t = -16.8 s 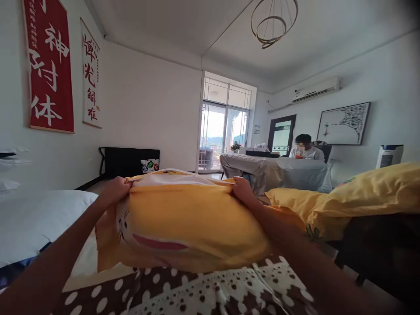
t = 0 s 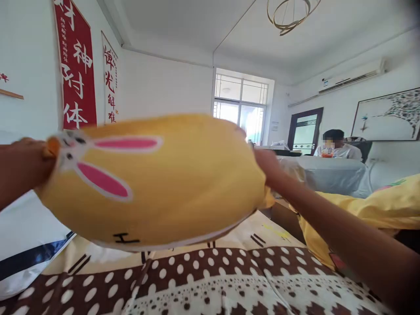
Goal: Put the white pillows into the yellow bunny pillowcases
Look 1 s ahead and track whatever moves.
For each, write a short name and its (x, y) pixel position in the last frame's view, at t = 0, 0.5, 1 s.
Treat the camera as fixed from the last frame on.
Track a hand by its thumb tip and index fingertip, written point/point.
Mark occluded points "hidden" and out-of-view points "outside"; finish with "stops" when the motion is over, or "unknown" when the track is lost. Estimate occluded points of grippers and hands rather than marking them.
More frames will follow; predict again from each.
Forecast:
pillow in yellow bunny pillowcase: (157, 182) (154, 234) (198, 148)
right hand: (256, 144)/(252, 143) (232, 176)/(228, 180) (279, 62)/(267, 66)

